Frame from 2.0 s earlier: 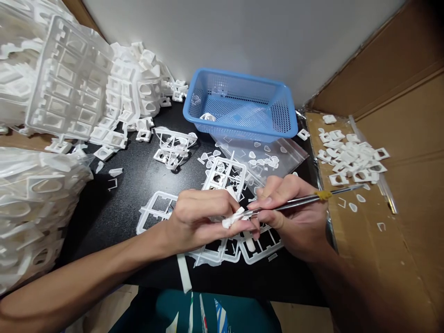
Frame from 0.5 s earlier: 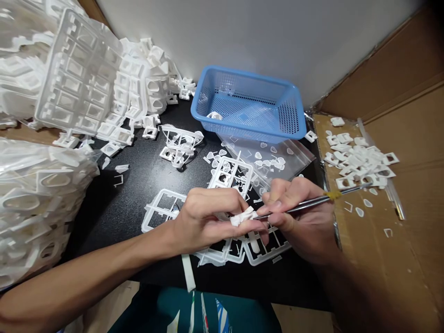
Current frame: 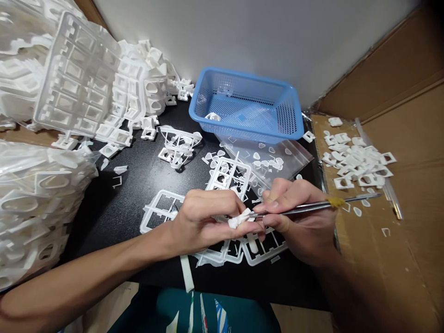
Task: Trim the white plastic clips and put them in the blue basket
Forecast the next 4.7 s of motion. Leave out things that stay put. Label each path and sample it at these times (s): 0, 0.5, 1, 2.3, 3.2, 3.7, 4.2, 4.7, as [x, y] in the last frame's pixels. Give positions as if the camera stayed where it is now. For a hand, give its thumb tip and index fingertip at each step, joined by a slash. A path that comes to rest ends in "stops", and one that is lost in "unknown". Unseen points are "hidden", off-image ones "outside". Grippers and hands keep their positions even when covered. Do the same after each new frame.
metal tweezers with yellow band: [312, 207] [312, 209] [308, 210] [305, 209] [290, 185] [300, 197] [315, 208] [311, 204]
left hand: [265, 237]/[245, 233] [262, 234]/[241, 232] [261, 236]/[238, 233] [260, 237]/[236, 235] [261, 236]/[234, 236] [261, 234]/[238, 233] [256, 227]/[236, 228] [257, 232]/[242, 233]
right hand: [260, 222]/[274, 215] [257, 222]/[270, 218] [257, 223]/[270, 221] [258, 226]/[270, 218] [279, 189]/[284, 185] [285, 210]/[287, 197] [289, 198]/[302, 206] [294, 207]/[296, 202]

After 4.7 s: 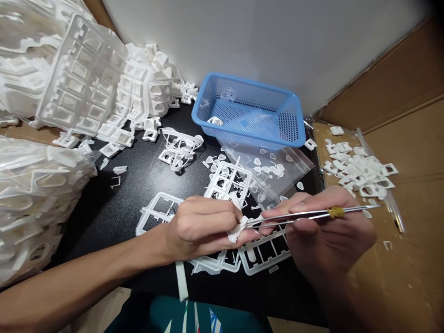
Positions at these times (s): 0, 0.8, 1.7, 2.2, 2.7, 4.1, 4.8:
white plastic clip: [238, 229] [237, 222] [237, 224] [237, 220] [237, 225] stops
metal tweezers with yellow band: [312, 216] [315, 208] [311, 216] [323, 205] [308, 214] [301, 210] [297, 208]
left hand: [256, 241]/[241, 241] [258, 238]/[235, 235] [257, 239]/[235, 236] [257, 236]/[231, 235] [257, 240]/[234, 237] stops
right hand: [295, 218]/[297, 213] [321, 209]/[315, 204] [293, 221]/[300, 210] [338, 205]/[330, 203] [296, 222]/[301, 212] [290, 216]/[295, 208] [291, 211]/[295, 207]

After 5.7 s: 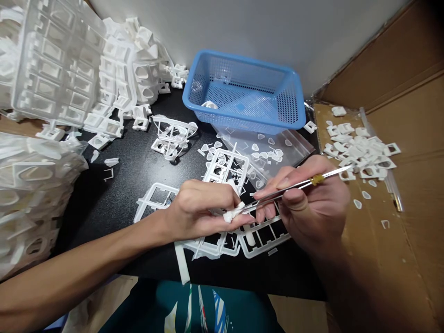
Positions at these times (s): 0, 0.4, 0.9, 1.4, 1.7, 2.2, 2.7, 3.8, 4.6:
metal tweezers with yellow band: [296, 188] [299, 191] [293, 186] [297, 189] [303, 187] [298, 189] [311, 183] [299, 191] [299, 190]
right hand: [288, 192]/[294, 188] [288, 198]/[293, 189] [291, 190]/[293, 185] [296, 191]/[301, 189] [311, 184]/[309, 185] [294, 197]/[295, 189] [318, 178]/[318, 181] [290, 201]/[291, 192] [295, 198]/[296, 190]

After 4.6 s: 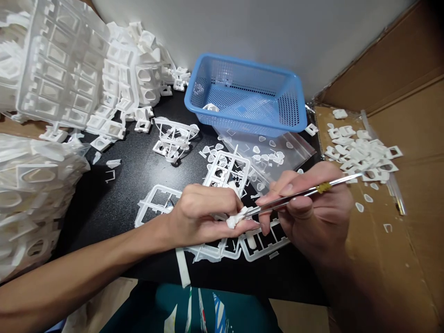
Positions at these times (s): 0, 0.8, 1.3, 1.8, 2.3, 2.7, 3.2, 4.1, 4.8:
metal tweezers with yellow band: [302, 194] [309, 186] [300, 193] [316, 189] [301, 192] [301, 197] [303, 193] [307, 194] [307, 197]
right hand: [298, 202]/[299, 194] [313, 182]/[315, 185] [294, 198]/[294, 194] [319, 182]/[316, 187] [299, 195]/[301, 193] [293, 202]/[297, 200] [302, 197]/[302, 194] [307, 199]/[303, 195] [302, 202]/[300, 199]

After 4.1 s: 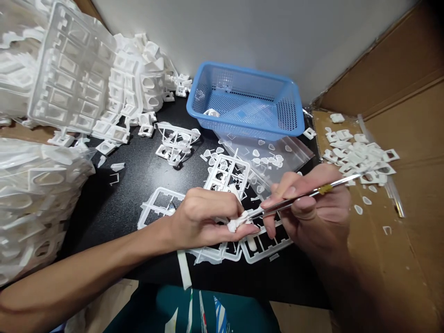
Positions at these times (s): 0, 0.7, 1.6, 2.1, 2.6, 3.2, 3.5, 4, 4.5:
white plastic clip: [239, 221] [236, 219] [234, 214] [233, 221] [237, 221] [199, 148] [214, 109] [231, 97] [231, 97]
metal tweezers with yellow band: [302, 196] [302, 199] [302, 189] [287, 193] [277, 218] [291, 194] [314, 171] [279, 166] [271, 171]
left hand: [258, 237]/[231, 236] [256, 232]/[230, 233] [258, 230]/[233, 230] [262, 248]/[234, 231] [263, 247]/[236, 224] [201, 136]/[206, 147] [221, 91]/[223, 102] [224, 124]/[230, 127] [212, 177]/[213, 172]
right hand: [302, 201]/[299, 197] [297, 204]/[296, 201] [312, 185]/[305, 187] [281, 184]/[278, 190] [262, 188]/[260, 209] [286, 164]/[278, 183] [317, 152]/[299, 167] [270, 175]/[264, 173] [268, 174]/[265, 163]

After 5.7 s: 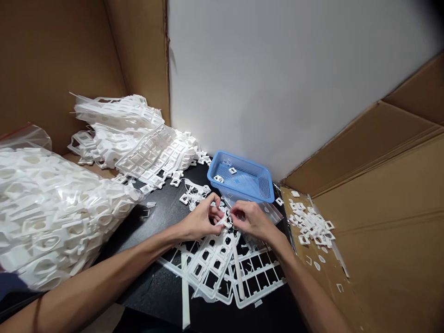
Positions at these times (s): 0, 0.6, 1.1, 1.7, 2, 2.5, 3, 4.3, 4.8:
white stick-shaped trimming knife: [239, 273] [239, 273] [239, 273] [235, 265] [245, 231] [268, 240] [272, 244] [261, 251] [256, 261]
white plastic clip: [225, 220] [222, 215] [219, 213] [233, 194] [238, 187] stops
white plastic sprue frame with clips: [214, 258] [211, 247] [208, 242] [213, 236] [213, 236] [216, 237] [214, 243] [209, 249] [209, 249]
left hand: [224, 227]/[219, 209] [219, 222]/[222, 224] [217, 217]/[223, 217] [227, 174]/[234, 170] [225, 189]/[229, 191] [233, 235]/[218, 219] [232, 233]/[224, 218] [230, 235]/[227, 222] [229, 236]/[227, 222]
right hand: [231, 217]/[228, 220] [231, 215]/[228, 220] [228, 216]/[224, 217] [230, 250]/[227, 243] [243, 240]/[240, 236] [256, 225]/[253, 221] [244, 233]/[246, 233] [239, 239]/[241, 245] [238, 242]/[230, 242]

